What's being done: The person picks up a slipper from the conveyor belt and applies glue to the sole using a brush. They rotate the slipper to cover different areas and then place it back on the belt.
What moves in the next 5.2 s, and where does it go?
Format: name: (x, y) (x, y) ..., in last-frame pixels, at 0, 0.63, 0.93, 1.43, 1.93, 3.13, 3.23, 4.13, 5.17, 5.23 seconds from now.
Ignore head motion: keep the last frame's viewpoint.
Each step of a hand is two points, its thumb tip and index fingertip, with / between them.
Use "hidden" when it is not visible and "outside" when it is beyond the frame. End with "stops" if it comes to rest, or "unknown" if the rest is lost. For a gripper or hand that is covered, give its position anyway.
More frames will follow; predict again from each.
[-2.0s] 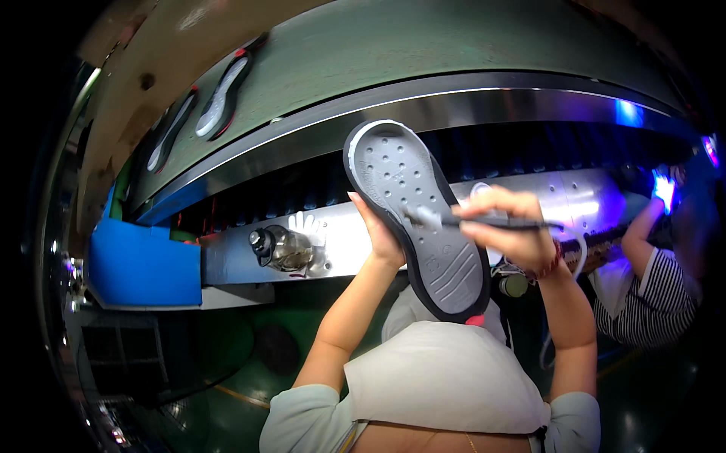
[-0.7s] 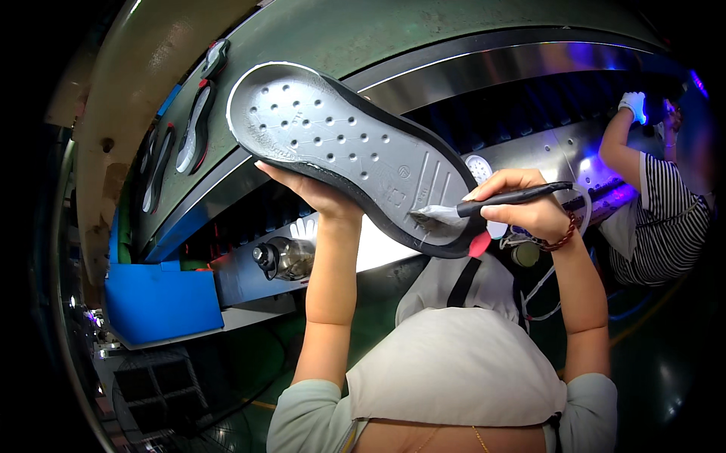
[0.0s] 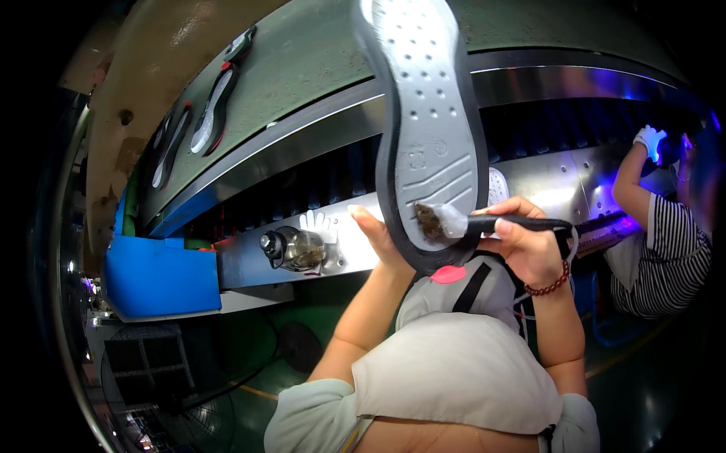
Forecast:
grey and black slipper sole with red tab: (425, 130) (428, 121) (436, 116) (446, 115) (481, 185) (455, 198) (461, 199) (445, 177) (388, 124) (387, 121)
black glue brush with feed tube: (493, 224) (481, 220) (476, 235) (478, 256) (498, 228) (506, 182) (507, 172) (499, 211) (518, 182) (515, 191)
left hand: (337, 211)/(413, 164) (355, 173)/(396, 148) (363, 178)/(404, 146) (358, 158)/(398, 136) (421, 172)/(447, 179) (394, 177)/(455, 167) (399, 178)/(462, 169) (374, 164)/(433, 142) (316, 124)/(373, 89) (315, 125)/(370, 90)
right hand: (500, 225)/(492, 213) (475, 236)/(468, 219) (475, 243)/(467, 225) (475, 261)/(463, 244) (497, 244)/(483, 234) (500, 185)/(494, 173) (502, 174)/(497, 164) (490, 212)/(477, 198) (511, 204)/(499, 189) (508, 208)/(497, 192)

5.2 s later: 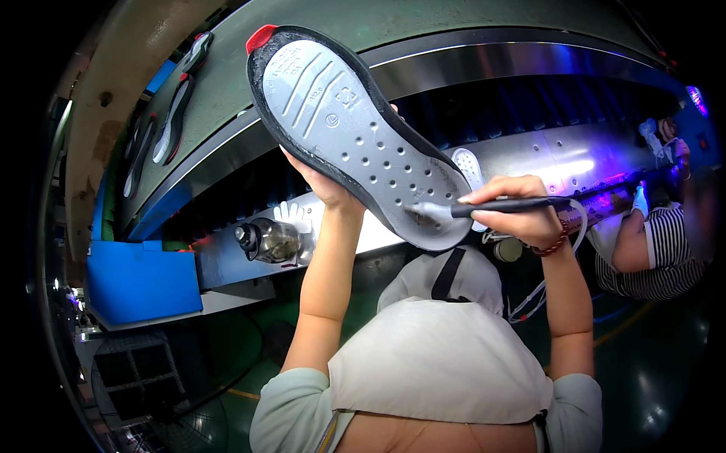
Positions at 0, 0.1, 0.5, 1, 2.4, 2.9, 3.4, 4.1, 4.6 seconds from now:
grey and black slipper sole with red tab: (357, 138) (357, 135) (368, 121) (430, 127) hidden hidden hidden (425, 187) (425, 171)
black glue brush with feed tube: (488, 207) (484, 214) (470, 208) (471, 223) (508, 226) (519, 207) (473, 196) (466, 198) (498, 144)
left hand: (282, 144)/(342, 97) (281, 144)/(340, 97) (294, 169)/(361, 120) (365, 167)/(403, 153) unknown
right hand: (479, 228)/(469, 214) (476, 230)/(466, 214) (476, 213)/(467, 197) (468, 235)/(457, 222) (504, 230)/(494, 220) (513, 217)/(504, 206) (478, 202)/(469, 186) (458, 201)/(454, 195) (488, 136)/(489, 142)

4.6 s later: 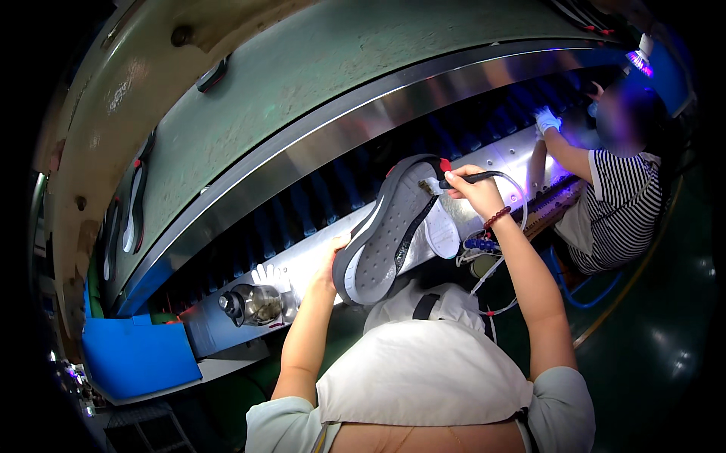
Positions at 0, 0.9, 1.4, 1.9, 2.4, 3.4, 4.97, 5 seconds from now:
grey and black slipper sole with red tab: (389, 229) (384, 219) (385, 220) (357, 198) (309, 54) stops
black glue brush with feed tube: (459, 181) (428, 226) (432, 225) (503, 214) (483, 237) (481, 227) (492, 217) (490, 215)
grey and black slipper sole with red tab: hidden hidden hidden hidden hidden hidden (422, 54) (405, 69)
left hand: (348, 235)/(364, 227) (344, 217)/(367, 220) (343, 226)/(363, 223) (274, 214)/(305, 202) (316, 72)/(340, 69) (521, 25)/(509, 34) (401, 110)/(378, 114) (377, 123)/(359, 122)
right hand: (448, 175)/(450, 180) (422, 233)/(414, 227) (422, 224)/(420, 217) (522, 221)/(514, 215) (501, 240)/(494, 235) (478, 228)/(476, 221) (490, 217)/(488, 209) (488, 217)/(486, 208)

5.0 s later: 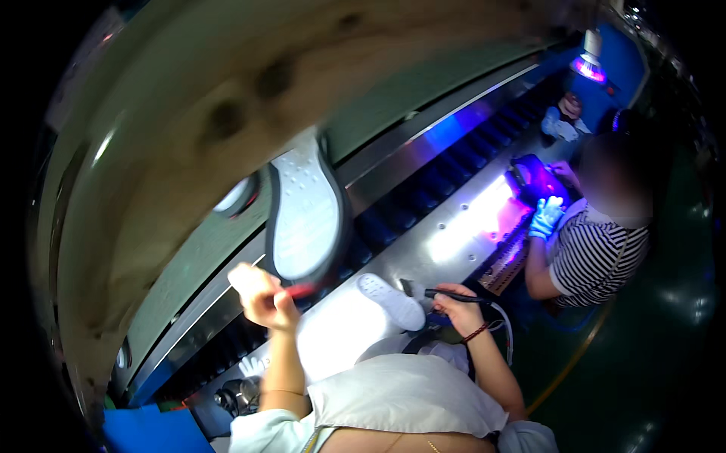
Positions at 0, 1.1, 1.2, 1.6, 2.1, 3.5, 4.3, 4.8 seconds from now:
black glue brush with feed tube: (442, 293) (414, 312) (386, 310) (341, 292) (386, 366) (388, 351) (373, 382) (374, 370)
grey and black slipper sole with red tab: (305, 210) (321, 327) (328, 325) (347, 334) (328, 337) (284, 325) (299, 311) (303, 314)
left hand: (286, 280)/(275, 275) (266, 325)/(321, 289) (274, 321)/(322, 286) (294, 334)/(330, 299) (279, 338)/(311, 303) (228, 348)/(247, 293) (286, 361)/(302, 334) (277, 356)/(296, 332)
right hand: (440, 296)/(438, 287) (424, 315)/(413, 302) (392, 311)/(382, 299) (334, 300)/(329, 290) (384, 370)/(374, 365) (390, 366)/(378, 358) (373, 384)/(364, 377) (375, 375)/(366, 368)

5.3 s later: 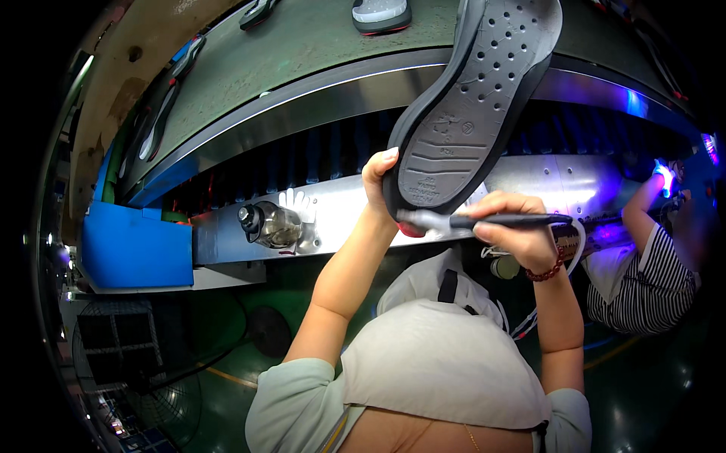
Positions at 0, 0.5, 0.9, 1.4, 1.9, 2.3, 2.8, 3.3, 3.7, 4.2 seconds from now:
black glue brush with feed tube: (482, 221) (488, 246) (502, 249) (526, 246) (528, 240) (524, 191) (492, 267) (504, 179) (501, 207) (527, 215)
grey and black slipper sole with red tab: (471, 108) (486, 130) (492, 200) (474, 213) (436, 168) (470, 207) (439, 196) (454, 184) (426, 141) (408, 125)
left hand: (386, 153)/(423, 139) (398, 148)/(436, 143) (436, 179)/(455, 189) (416, 190)/(438, 199) (378, 159)/(439, 159) (427, 172)/(481, 185) (394, 168)/(447, 168) (391, 158)/(450, 153) (358, 141)/(434, 111) (333, 126)/(411, 81)
right hand: (473, 232)/(466, 217) (480, 254)/(472, 235) (495, 265)/(485, 249) (513, 257)/(504, 246) (522, 254)/(521, 231) (518, 190)/(517, 180) (479, 265)/(476, 252) (494, 197)/(488, 182) (497, 221)/(490, 202) (512, 238)/(509, 220)

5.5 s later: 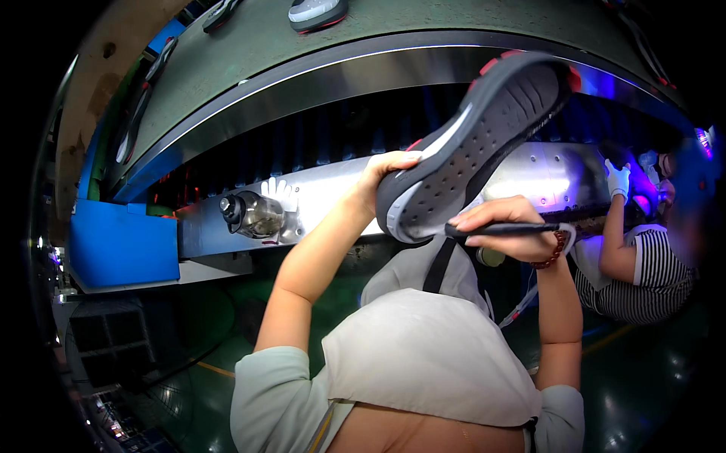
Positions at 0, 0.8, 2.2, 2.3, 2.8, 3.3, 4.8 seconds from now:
black glue brush with feed tube: (488, 230) (505, 228) (494, 176) (505, 165) (489, 210) (529, 216) (524, 225)
grey and black slipper sole with red tab: (476, 147) (445, 176) (446, 166) (442, 167) (445, 150) outside outside
left hand: (406, 158)/(438, 161) (412, 148)/(428, 168) (389, 160)/(410, 162) (389, 161)/(410, 165) (395, 130)/(419, 141) outside/(518, 11) (486, 77)/(465, 60)
right hand: (477, 242)/(468, 226) (499, 232)/(488, 224) (486, 185)/(477, 173) (504, 167)/(500, 158) (498, 214)/(489, 204) (539, 222)/(536, 214) (521, 226)/(522, 216)

